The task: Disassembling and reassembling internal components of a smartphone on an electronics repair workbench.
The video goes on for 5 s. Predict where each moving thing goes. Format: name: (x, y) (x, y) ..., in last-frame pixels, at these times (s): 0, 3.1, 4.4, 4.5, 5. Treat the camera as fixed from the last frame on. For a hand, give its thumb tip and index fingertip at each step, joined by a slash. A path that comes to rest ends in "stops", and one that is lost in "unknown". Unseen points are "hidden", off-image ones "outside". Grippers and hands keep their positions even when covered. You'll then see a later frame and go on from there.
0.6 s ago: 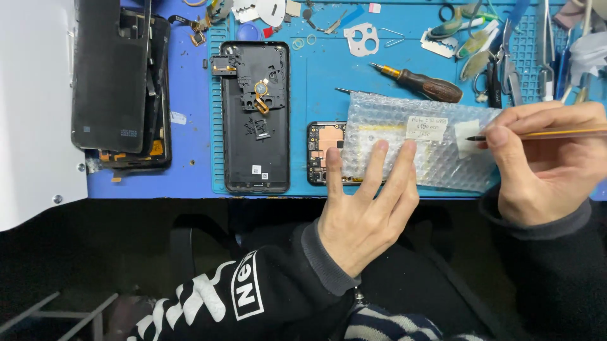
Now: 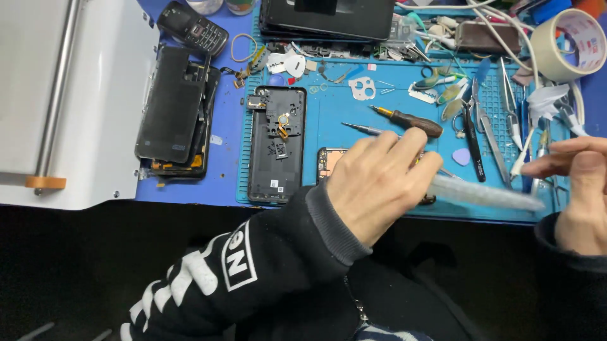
orange pencil: hidden (559, 139) hidden hidden (504, 133)
slim gray precision screwdriver: (389, 136) (389, 136) (432, 137) stops
brown-handled screwdriver with gold collar: (408, 120) (408, 120) (434, 126) (435, 126) (449, 129)
left hand: (409, 164)/(424, 147) (394, 234)/(387, 165) (316, 224)/(319, 208) (314, 222)/(317, 210) (332, 251)/(328, 247)
right hand: (585, 155)/(557, 161) (566, 186)/(570, 174) (449, 145)/(442, 132) (451, 146)/(441, 128) (427, 218)/(415, 155)

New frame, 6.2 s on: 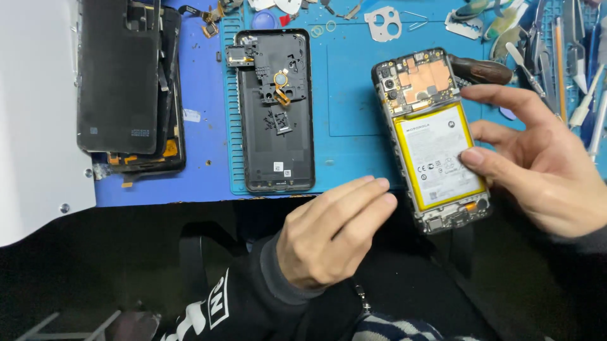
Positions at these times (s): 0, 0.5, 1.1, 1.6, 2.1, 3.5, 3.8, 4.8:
opened smartphone with yellow-edged battery: (432, 140) (400, 150) (396, 152) (397, 152) (401, 150) (386, 166) stops
slim gray precision screwdriver: (446, 80) (446, 80) (446, 80) (446, 80) (446, 80) (495, 93) (459, 87) (429, 94)
left hand: (380, 220)/(391, 199) (382, 225)/(399, 218) (380, 228)/(392, 220) (379, 228)/(392, 219) (389, 228)/(404, 212) (372, 254)/(386, 244) (414, 230)/(415, 196) (408, 210)/(402, 189)
right hand: (469, 154)/(467, 95) (433, 170)/(433, 107) (434, 176)/(431, 112) (438, 175)/(435, 113) (441, 171)/(442, 129) (483, 99)/(485, 83) (462, 89)/(474, 70) (439, 98)/(481, 68)

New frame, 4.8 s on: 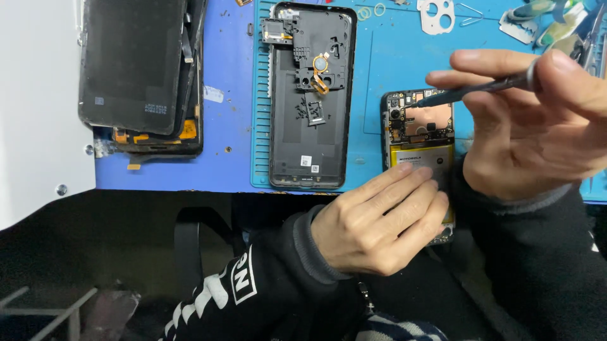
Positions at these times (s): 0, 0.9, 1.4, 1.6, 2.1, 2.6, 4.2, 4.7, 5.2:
slim gray precision screwdriver: (474, 90) (443, 83) (441, 72) (446, 76) (448, 75) (445, 70) (480, 105) stops
black curved tweezers: (563, 100) (563, 100) (563, 100) (563, 100) (563, 100) (563, 100) (563, 100) (574, 99) (584, 122)
silver scalpel: hidden hidden hidden hidden hidden hidden (571, 102) (600, 116) (600, 116)
left hand: (437, 215)/(435, 192) (345, 103)/(347, 42) (454, 249)/(439, 191) (447, 283)/(455, 223) (429, 238)/(440, 218) (428, 238)/(439, 218) (433, 239)/(451, 222) (435, 244)/(450, 230) (394, 263)/(408, 253)
right hand: (488, 96)/(558, 67) (471, 75)/(507, 52) (468, 75)/(477, 43) (474, 69)/(486, 35) (454, 78)/(490, 39) (483, 79)/(500, 37) (562, 123)/(584, 100) (563, 115)/(591, 110) unknown

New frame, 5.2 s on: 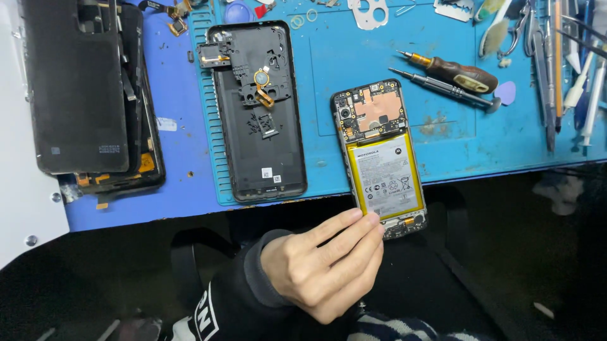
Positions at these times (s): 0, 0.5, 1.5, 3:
opened smartphone with yellow-edged battery: (378, 159) (382, 153) (381, 158) (364, 155)
black curved tweezers: (538, 88) (551, 108) (443, 101) (336, 96)
left hand: (367, 254)/(378, 242) (422, 229)/(433, 216) (396, 215)/(407, 194) (384, 219)/(394, 204)

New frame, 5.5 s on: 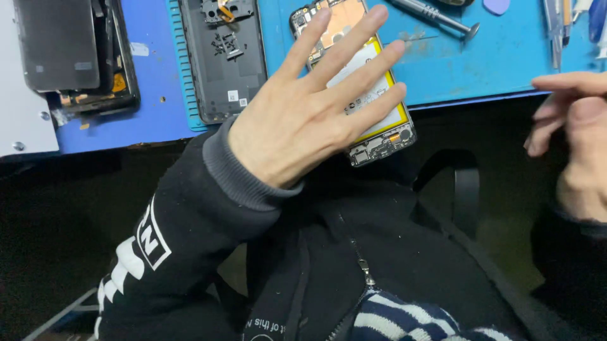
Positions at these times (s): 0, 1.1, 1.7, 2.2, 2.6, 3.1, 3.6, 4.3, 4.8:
opened smartphone with yellow-edged battery: (353, 81) (359, 100) (359, 97) (361, 104) (362, 105) (363, 105) (364, 103) (361, 102) (363, 109)
black curved tweezers: hidden (530, 45) (514, 30) (514, 30) (514, 30) (514, 30) (514, 30) (514, 30) (532, 63)
left hand: (351, 111)/(386, 86) (429, 145)/(386, 42) (425, 143)/(394, 42) (426, 142)/(397, 51) (427, 146)/(398, 53) (425, 144)/(398, 53) (425, 146)/(398, 53) (427, 135)/(450, 50) (429, 147)/(431, 75)
right hand: (577, 99)/(545, 84) (534, 85)/(544, 52) (504, 130)/(471, 87) (503, 123)/(465, 88) (536, 79)/(467, 89) (521, 63)/(454, 81) (521, 104)/(493, 85) (488, 159)/(455, 134) (539, 112)/(542, 88)

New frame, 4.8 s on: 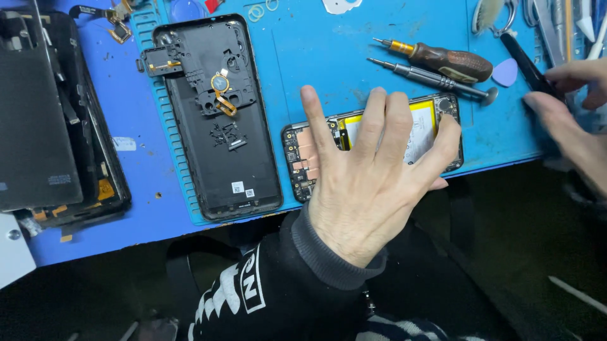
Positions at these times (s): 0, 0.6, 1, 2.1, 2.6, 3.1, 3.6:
opened smartphone with yellow-edged battery: (373, 147) (384, 153) (386, 149) (395, 157) stops
black curved tweezers: (531, 74) (574, 108) (572, 141) (588, 154) (581, 155) (573, 161) (558, 161)
left hand: (446, 183)/(450, 116) (431, 169)/(453, 148) (424, 160)/(455, 145) (427, 174)/(468, 156) (433, 180)/(473, 159) (451, 198)/(480, 159) (454, 196)/(480, 158)
right hand: (538, 120)/(537, 94) (569, 109)/(566, 86) (517, 140)/(562, 129) (521, 147)/(556, 137) (518, 150)/(556, 141) (510, 164)/(550, 156) (509, 157)/(517, 149)

